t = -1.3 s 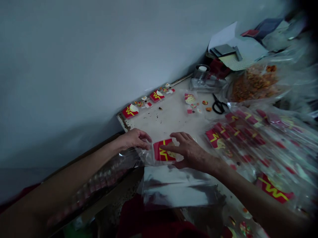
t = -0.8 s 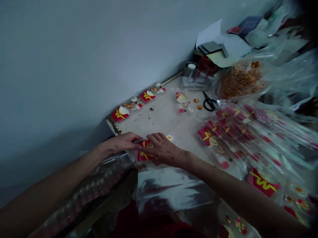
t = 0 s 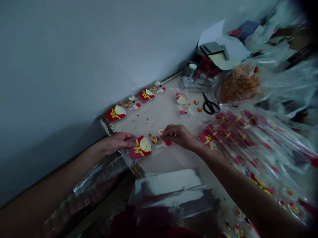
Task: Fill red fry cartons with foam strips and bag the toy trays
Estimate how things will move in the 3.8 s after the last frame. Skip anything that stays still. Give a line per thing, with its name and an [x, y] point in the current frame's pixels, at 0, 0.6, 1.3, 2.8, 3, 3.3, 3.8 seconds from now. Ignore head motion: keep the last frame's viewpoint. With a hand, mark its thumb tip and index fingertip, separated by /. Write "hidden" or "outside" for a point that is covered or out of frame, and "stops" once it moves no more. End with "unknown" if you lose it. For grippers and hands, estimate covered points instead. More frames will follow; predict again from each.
clear toy tray with red fry carton: [150, 145] [157, 146] [177, 155] hidden [188, 102] stops
clear plastic sleeve bag: [105, 167] [122, 153] [173, 152] hidden [189, 103] stops
clear plastic sleeve bag: hidden hidden hidden hidden [173, 198] [165, 183] [110, 186]
left hand: [140, 146]/[142, 143] [144, 147]/[148, 142] [165, 152]/[165, 143] [184, 181]/[180, 165] [190, 181]/[184, 173] [175, 155]/[172, 157] [105, 155]/[110, 157]
right hand: [164, 138]/[161, 138] [182, 138]/[177, 138] [200, 173]/[199, 174] unknown

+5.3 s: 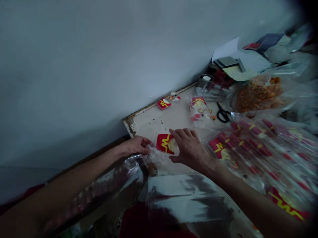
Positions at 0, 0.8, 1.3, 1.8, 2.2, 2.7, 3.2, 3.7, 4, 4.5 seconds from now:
clear toy tray with red fry carton: [174, 145] [178, 151] [184, 150] [181, 147] [172, 134] [180, 127] stops
clear toy tray with red fry carton: [168, 101] [168, 101] [168, 101] [168, 101] [168, 101] [168, 101] [168, 101] [168, 99] [176, 93] [231, 141]
clear plastic sleeve bag: [130, 167] [166, 148] [179, 148] [180, 147] [171, 133] [180, 127] stops
clear plastic sleeve bag: hidden hidden hidden hidden hidden [185, 200] [161, 168] [150, 150] [148, 147] [149, 157]
left hand: [152, 154]/[154, 148] [177, 140]/[180, 140] [171, 143]/[171, 144] [184, 146]/[185, 148] [190, 150]/[193, 151] [204, 192]/[199, 172] [170, 148]/[167, 147] [157, 127]/[159, 130] [157, 125]/[153, 126] [171, 140]/[167, 141]
right hand: [172, 156]/[168, 132] [174, 160]/[181, 139] [193, 175]/[200, 156] [196, 162]/[195, 150] [188, 149]/[190, 152] [211, 152]/[215, 152] [181, 107]/[173, 100] [171, 106]/[163, 95] [173, 102]/[168, 82] [221, 153]/[218, 119]

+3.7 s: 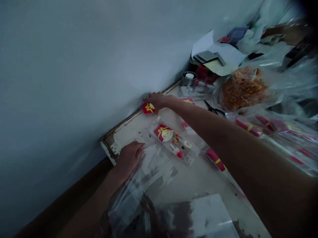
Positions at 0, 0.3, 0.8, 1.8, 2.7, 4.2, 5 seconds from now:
clear toy tray with red fry carton: [153, 105] [160, 100] [244, 165] [272, 209] [213, 226] [207, 208] [193, 205]
clear plastic sleeve bag: [139, 182] [134, 184] [136, 214] [192, 224] [176, 214] [201, 204] [193, 206]
left hand: [144, 147]/[147, 148] [142, 147]/[138, 148] [165, 178]/[159, 173] [225, 199]/[209, 173] [202, 192]/[212, 165] [192, 183]/[190, 184] [206, 210]/[208, 210]
right hand: [157, 112]/[145, 101] [159, 111]/[147, 88] [234, 183]/[223, 136] [253, 217]/[268, 179] outside/[199, 184] [209, 234]/[213, 196] [225, 234]/[215, 227]

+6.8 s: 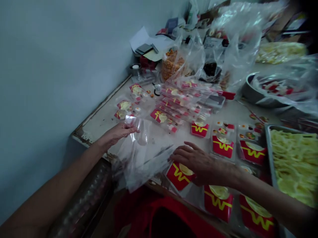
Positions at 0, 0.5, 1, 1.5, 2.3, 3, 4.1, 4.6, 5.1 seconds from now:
clear toy tray with red fry carton: [185, 170] [185, 124] [180, 133] [173, 147] [148, 150] [137, 148] [103, 130] [106, 129] [106, 129]
clear toy tray with red fry carton: [200, 126] [200, 126] [200, 126] [200, 126] [200, 126] [200, 126] [200, 126] [200, 126] [192, 136]
clear plastic sleeve bag: [132, 145] [137, 157] [137, 156] [136, 156] [139, 151] [136, 148] [103, 130] [106, 129] [106, 129]
left hand: [139, 130]/[137, 132] [152, 137]/[147, 137] [156, 138]/[155, 133] [150, 144]/[152, 139] [130, 149]/[133, 145] [137, 148]/[140, 149] [116, 137]/[116, 131] [159, 144]/[154, 142] [171, 146]/[171, 149]
right hand: [193, 178]/[169, 161] [179, 131]/[179, 105] [174, 141]/[175, 117] [172, 157]/[161, 136] [152, 168]/[153, 143] [144, 158]/[143, 140] [126, 146]/[128, 143] [225, 149]/[221, 148] [194, 151]/[194, 150]

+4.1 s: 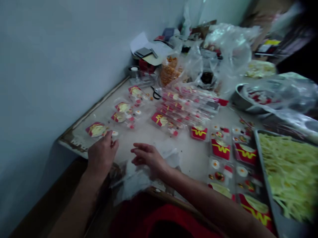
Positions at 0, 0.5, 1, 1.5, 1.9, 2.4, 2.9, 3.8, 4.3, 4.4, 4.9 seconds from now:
clear toy tray with red fry carton: [199, 130] [199, 130] [195, 140] [197, 150] [196, 155] [206, 137] [197, 143] [175, 172] [177, 171] [177, 171] [179, 170]
clear plastic sleeve bag: hidden [155, 170] [165, 166] [149, 165] [148, 169] [163, 170] [164, 168] [145, 176] [162, 173] [164, 173] [171, 173]
left hand: [120, 140]/[119, 135] [164, 148]/[159, 146] [178, 151]/[178, 153] [158, 145]/[153, 146] [161, 149]/[156, 151] [175, 155]/[168, 154] [178, 156]/[171, 147] [164, 159]/[170, 152] [161, 170]/[162, 163] [160, 168]/[162, 166] [161, 163]/[163, 159]
right hand: [134, 150]/[134, 147] [230, 153]/[226, 152] [200, 155]/[199, 154] [203, 150]/[189, 146] [203, 164]/[183, 142] [204, 145]/[203, 122] [192, 152]/[195, 127] [168, 188]/[168, 157] [184, 192]/[189, 172] [183, 191]/[188, 171] [183, 192]/[189, 173]

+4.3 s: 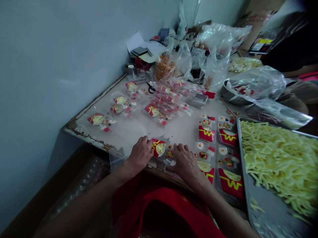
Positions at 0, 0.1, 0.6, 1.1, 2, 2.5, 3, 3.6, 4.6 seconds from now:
clear toy tray with red fry carton: [165, 150] [166, 150] [168, 150] [169, 149] [152, 137] [135, 135] [102, 118] [112, 113] [112, 113]
clear plastic sleeve bag: [152, 150] [153, 150] [158, 150] [164, 148] [152, 138] [135, 135] [102, 118] [112, 113] [112, 113]
left hand: [151, 149]/[153, 144] [150, 147]/[153, 147] [151, 144]/[153, 141] [155, 137]/[156, 139] [160, 139]/[163, 142] [158, 142]/[162, 142] [117, 122]/[117, 114] [152, 137]/[149, 131] [158, 123]/[151, 129]
right hand: [171, 167]/[175, 150] [170, 166]/[174, 149] [170, 166]/[175, 151] [174, 163]/[178, 145] [172, 143]/[170, 149] [155, 138]/[156, 143] [120, 114]/[123, 114] [226, 189]/[212, 180] [203, 152]/[201, 156]

